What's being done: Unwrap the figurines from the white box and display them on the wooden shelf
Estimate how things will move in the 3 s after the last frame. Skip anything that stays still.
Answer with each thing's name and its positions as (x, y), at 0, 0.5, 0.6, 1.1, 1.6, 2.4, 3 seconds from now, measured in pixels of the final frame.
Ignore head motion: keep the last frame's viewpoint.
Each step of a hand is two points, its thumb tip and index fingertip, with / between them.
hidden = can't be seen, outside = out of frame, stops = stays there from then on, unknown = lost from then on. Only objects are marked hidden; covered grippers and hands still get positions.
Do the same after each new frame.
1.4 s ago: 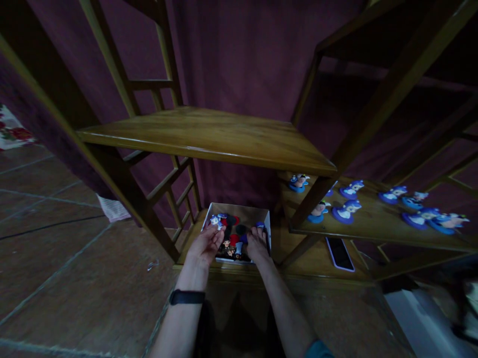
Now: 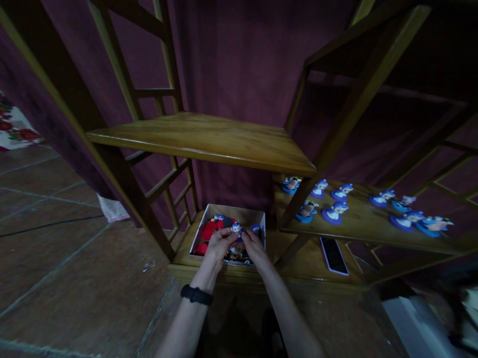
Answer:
purple and white figurine: (237, 231) (248, 232) stops
left hand: (242, 234)/(240, 231) (249, 241)/(245, 229) (249, 240)/(244, 229) (240, 231)/(241, 228) (239, 229)/(238, 231) (244, 232)/(241, 229) (244, 232)/(241, 228)
right hand: (243, 232)/(240, 231) (251, 229)/(250, 225) (252, 228)/(252, 225) (251, 229)/(251, 224) (251, 229)/(251, 222) (250, 230)/(250, 224) (249, 232)/(249, 227)

